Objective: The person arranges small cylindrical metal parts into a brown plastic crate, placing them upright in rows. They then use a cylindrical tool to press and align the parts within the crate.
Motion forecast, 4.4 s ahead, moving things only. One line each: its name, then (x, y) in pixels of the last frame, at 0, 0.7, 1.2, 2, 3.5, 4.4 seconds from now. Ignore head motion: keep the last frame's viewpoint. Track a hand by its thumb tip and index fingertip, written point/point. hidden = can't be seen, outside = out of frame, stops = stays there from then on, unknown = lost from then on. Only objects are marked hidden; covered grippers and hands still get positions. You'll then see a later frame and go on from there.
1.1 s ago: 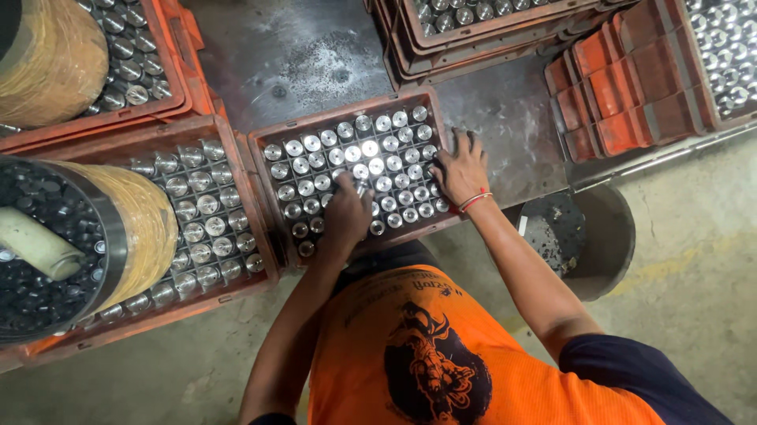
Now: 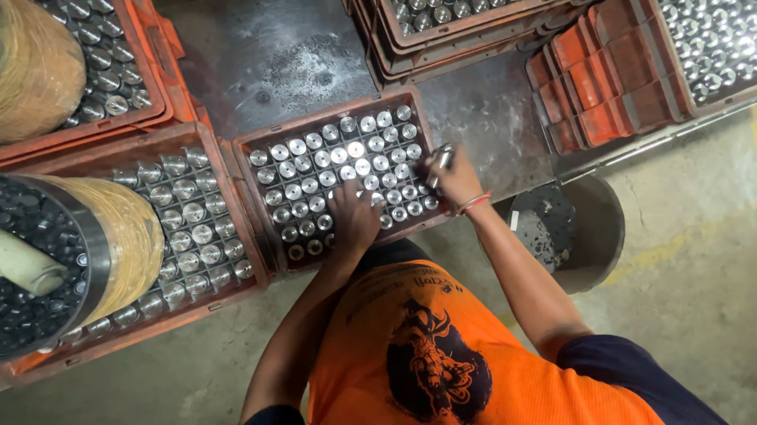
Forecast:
shiny metal cylinder: hidden hidden hidden (347, 211) (332, 216) (343, 211)
shiny metal cylinder: (440, 165) (416, 170) hidden hidden hidden hidden
left hand: (382, 203)/(371, 193) (380, 203)/(376, 200) (367, 213)/(350, 200) (320, 194)/(333, 194) (329, 212)/(321, 210) (351, 216)/(339, 202)
right hand: (426, 165)/(441, 149) (424, 172)/(420, 161) (422, 175)/(419, 167) (400, 196)/(407, 186) (410, 197)/(416, 182) (424, 195)/(424, 179)

